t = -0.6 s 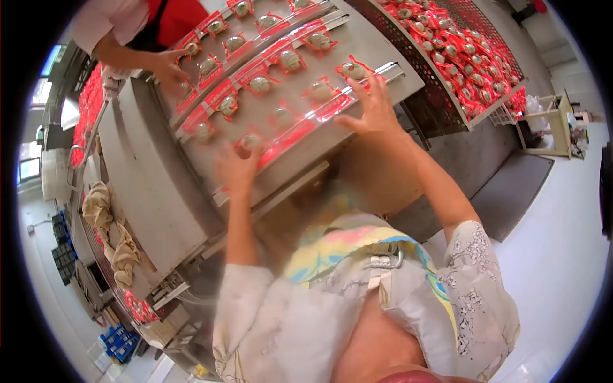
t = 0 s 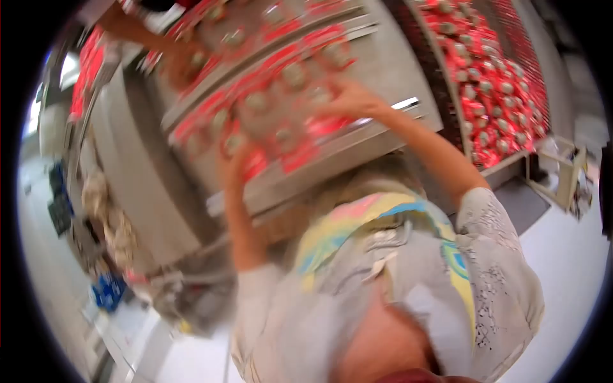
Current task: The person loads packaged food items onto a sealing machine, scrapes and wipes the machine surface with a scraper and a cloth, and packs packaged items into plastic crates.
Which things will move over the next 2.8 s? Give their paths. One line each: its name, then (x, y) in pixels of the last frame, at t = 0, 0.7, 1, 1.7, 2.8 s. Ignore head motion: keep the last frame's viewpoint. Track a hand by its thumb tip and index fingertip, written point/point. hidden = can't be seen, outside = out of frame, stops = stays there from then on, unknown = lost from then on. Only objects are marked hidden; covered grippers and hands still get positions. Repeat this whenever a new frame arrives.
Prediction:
bunch of red vacuum-packed eggs: (285, 132) (481, 55) (509, 56) hidden hidden
left hand: (243, 146)/(231, 133) (471, 35)/(467, 30) (509, 64)/(498, 44) (513, 81)/(512, 55) (218, 120)/(180, 135)
right hand: (314, 118)/(316, 99) (496, 59)/(484, 44) (517, 57)/(513, 52) (493, 34)/(497, 32) (300, 81)/(306, 48)

